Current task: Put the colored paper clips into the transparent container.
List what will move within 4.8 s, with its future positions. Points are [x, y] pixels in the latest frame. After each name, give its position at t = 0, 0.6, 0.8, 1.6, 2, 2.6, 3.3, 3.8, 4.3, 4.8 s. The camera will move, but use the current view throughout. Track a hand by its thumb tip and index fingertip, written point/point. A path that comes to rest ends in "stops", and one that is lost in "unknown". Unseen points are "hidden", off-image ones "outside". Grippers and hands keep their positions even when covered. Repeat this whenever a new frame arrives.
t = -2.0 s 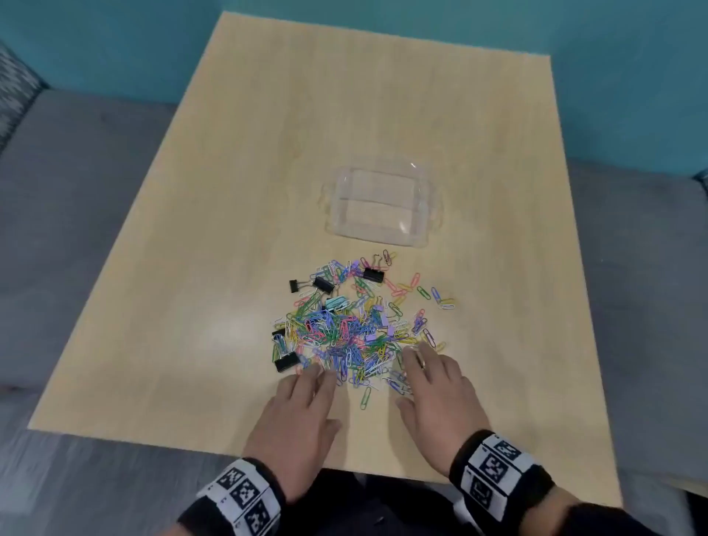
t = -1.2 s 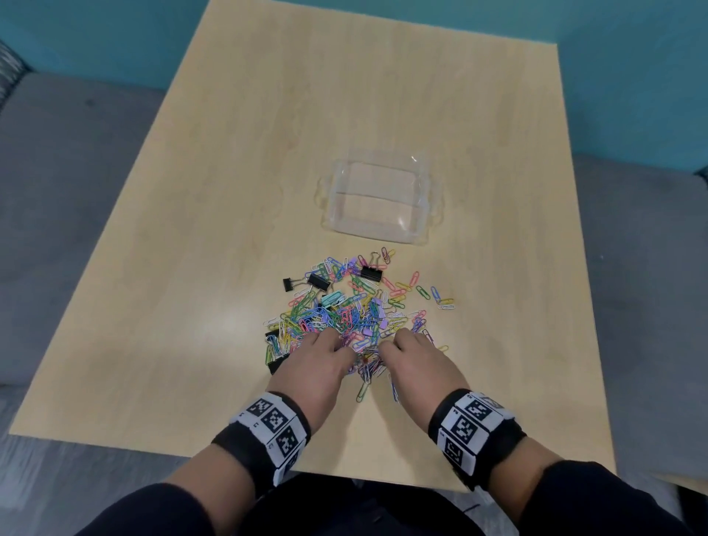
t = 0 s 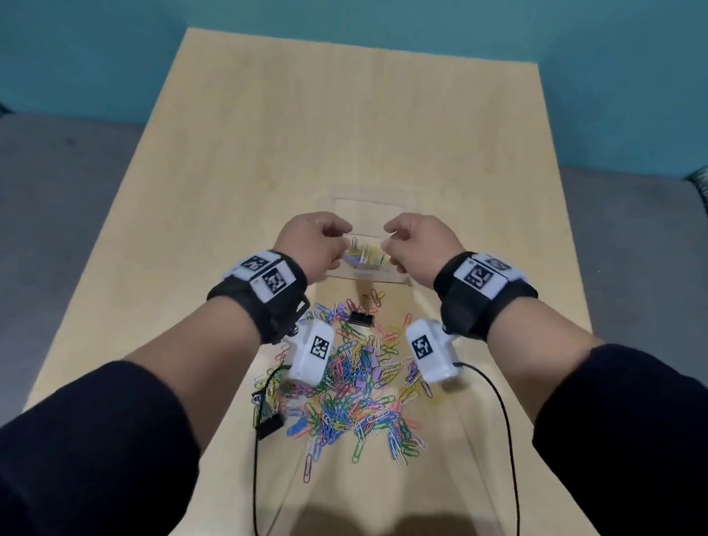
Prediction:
large black binder clip: [269, 425] [269, 425] [269, 425] [269, 425] [269, 425] [269, 425] [269, 425] [269, 425] [269, 425] [256, 438]
bunch of colored paper clips: hidden hidden hidden [356, 404] [358, 404] [400, 324] [366, 253] stops
left hand: [344, 242]/[351, 235] outside/[321, 506] [335, 489]/[330, 482] [309, 441]/[329, 431] [317, 432]/[324, 427] [331, 320]/[331, 316] [331, 283]/[331, 269] [317, 522]/[330, 449] [328, 484]/[316, 417] [259, 528]/[261, 469]
right hand: [384, 244]/[382, 235] [434, 512]/[430, 497] [389, 472]/[383, 457] [404, 462]/[378, 433] [379, 421]/[384, 414] [393, 322]/[403, 314] [434, 270]/[430, 261] [405, 397]/[402, 353] [391, 423]/[407, 370] [388, 473]/[409, 422]

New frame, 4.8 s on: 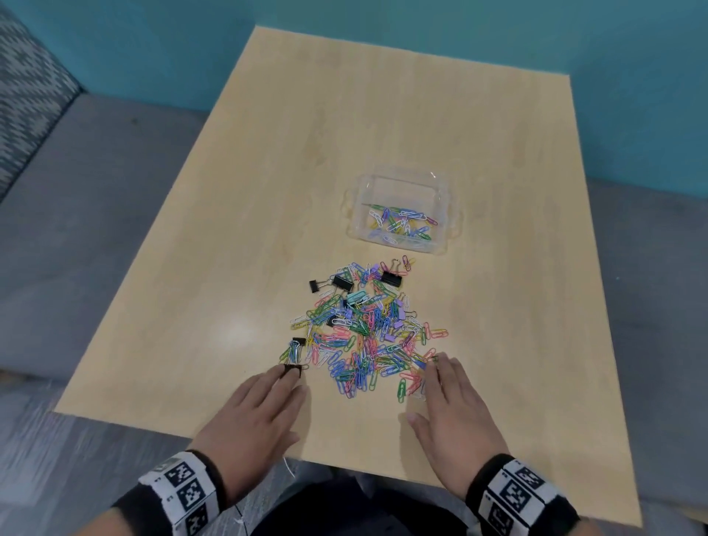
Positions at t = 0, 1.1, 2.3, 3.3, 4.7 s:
large black binder clip: [293, 369] [247, 327] stops
small black binder clip: [299, 341] [299, 341] [292, 344] [265, 337] [265, 337]
left hand: [294, 439]/[296, 395] [283, 374]/[284, 349] [300, 410]/[291, 371] [335, 371]/[319, 328] [344, 404]/[344, 358]
right hand: [411, 404]/[430, 372] [416, 427]/[423, 376] [416, 425]/[420, 376] [414, 399]/[423, 352] [395, 398]/[401, 352]

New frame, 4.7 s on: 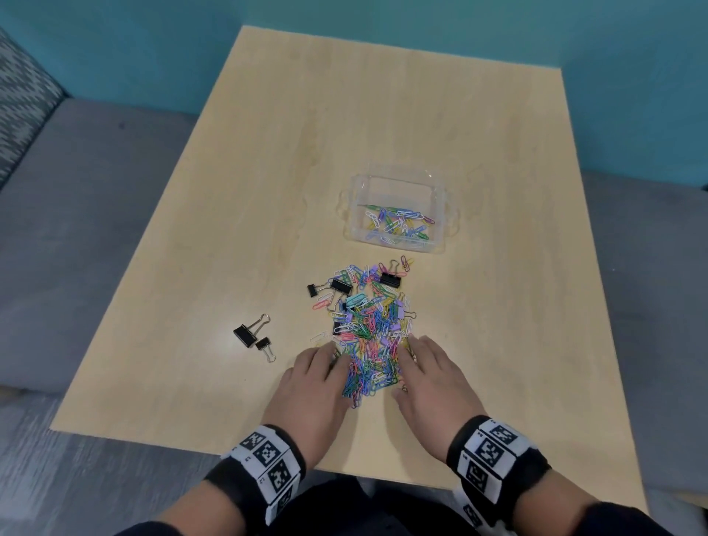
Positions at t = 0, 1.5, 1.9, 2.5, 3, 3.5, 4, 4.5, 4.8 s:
bunch of colored paper clips: hidden [376, 362] [379, 327] [400, 220] stops
bunch of colored paper clips: hidden hidden hidden hidden hidden [370, 372] [375, 363] [376, 361] [383, 360]
left hand: [347, 409]/[345, 363] [343, 359]/[350, 362] [355, 330]/[350, 324] [384, 209]/[384, 199] [360, 403]/[361, 405] [367, 395]/[358, 340] [343, 377]/[352, 367] [342, 359]/[353, 353] [336, 358]/[342, 357]
right hand: [398, 401]/[402, 354] [398, 360]/[398, 360] [415, 325]/[418, 319] [424, 207]/[421, 202] [397, 412]/[392, 415] [372, 393]/[385, 345] [407, 390]/[397, 371] [422, 368]/[417, 371] [426, 360]/[430, 359]

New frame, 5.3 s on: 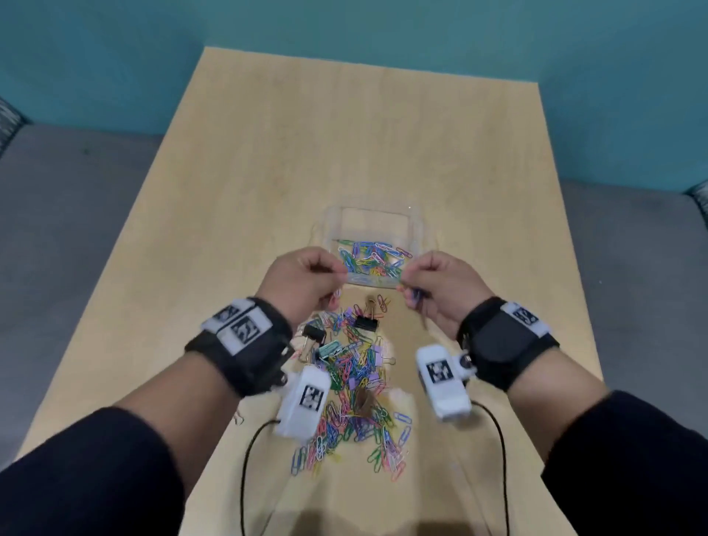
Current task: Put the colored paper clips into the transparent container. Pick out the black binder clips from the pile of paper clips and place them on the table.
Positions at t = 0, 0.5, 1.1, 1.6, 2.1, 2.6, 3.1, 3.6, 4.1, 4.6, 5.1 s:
pile of colored paper clips: [352, 392] [352, 392] [352, 392] [352, 392] [352, 392] [344, 396] [345, 394] [337, 398] [336, 400] stops
bunch of colored paper clips: [374, 287] [373, 260] stops
left hand: [342, 283]/[344, 278] [305, 312]/[309, 302] [269, 368]/[271, 342] [283, 407]/[285, 386] [292, 393]/[296, 365] [300, 453]/[294, 417] [321, 457]/[320, 418] [311, 428]/[307, 397] [301, 429]/[301, 400] [267, 427]/[262, 404] [298, 426]/[299, 393]
right hand: [404, 283]/[411, 275] [419, 316]/[400, 301] [412, 353]/[379, 312] [423, 399]/[401, 347] [437, 471]/[414, 415] [411, 478]/[399, 414] [393, 462]/[374, 414] [364, 466]/[348, 420] [351, 456]/[328, 407] [344, 459]/[325, 418] [366, 468]/[343, 423]

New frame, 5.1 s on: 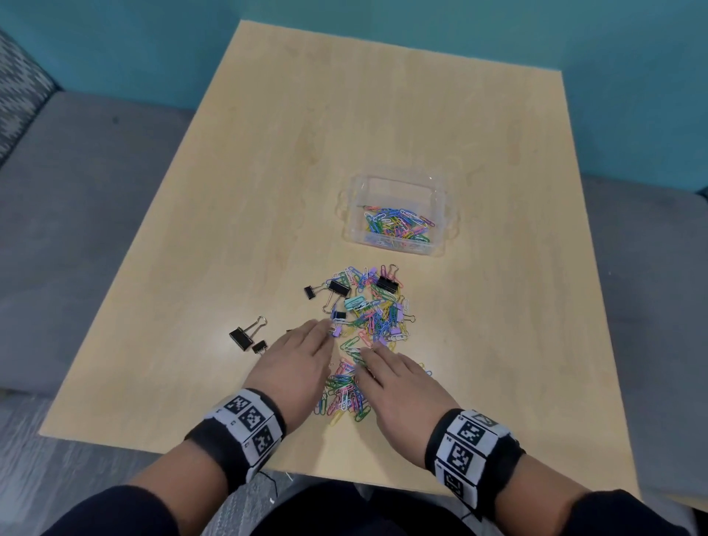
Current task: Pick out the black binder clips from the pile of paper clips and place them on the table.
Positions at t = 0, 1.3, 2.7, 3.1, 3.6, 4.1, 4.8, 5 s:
small purple binder clip: [336, 329] [312, 329] stops
pile of colored paper clips: [363, 343] [363, 343] [382, 354] [383, 360] [370, 364] [372, 364] [359, 376] [361, 378]
left hand: [323, 370]/[323, 344] [315, 382]/[315, 362] [365, 365]/[372, 332] [360, 375]/[359, 341] [351, 384]/[342, 350] [368, 370]/[359, 339] [347, 406]/[346, 371] [355, 405]/[354, 377]
right hand: [386, 410]/[365, 370] [394, 420]/[371, 389] [420, 403]/[406, 366] [433, 405]/[414, 364] [407, 403]/[388, 358] [403, 402]/[387, 357] [377, 395]/[365, 351] [377, 396]/[364, 358]

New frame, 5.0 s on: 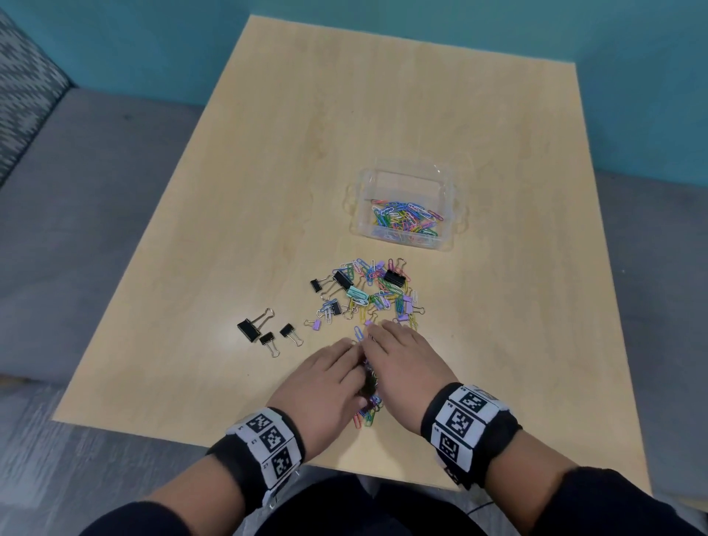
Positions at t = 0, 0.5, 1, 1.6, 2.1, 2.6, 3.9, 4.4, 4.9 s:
pile of colored paper clips: [367, 370] [366, 374] [349, 381] [342, 385] stops
left hand: [362, 397]/[360, 370] [347, 385]/[347, 374] [319, 379]/[331, 340] [302, 351]/[297, 343] [303, 340]/[315, 314] [291, 351]/[301, 321] [322, 354]/[339, 320] [334, 341]/[318, 333] [334, 334]/[331, 330]
right hand: [384, 389]/[371, 351] [386, 375]/[365, 342] [376, 405]/[356, 368] [347, 366]/[325, 333] [349, 374]/[328, 338] [356, 364]/[338, 331] [373, 374]/[361, 339] [385, 380]/[372, 359] [385, 384]/[373, 364]

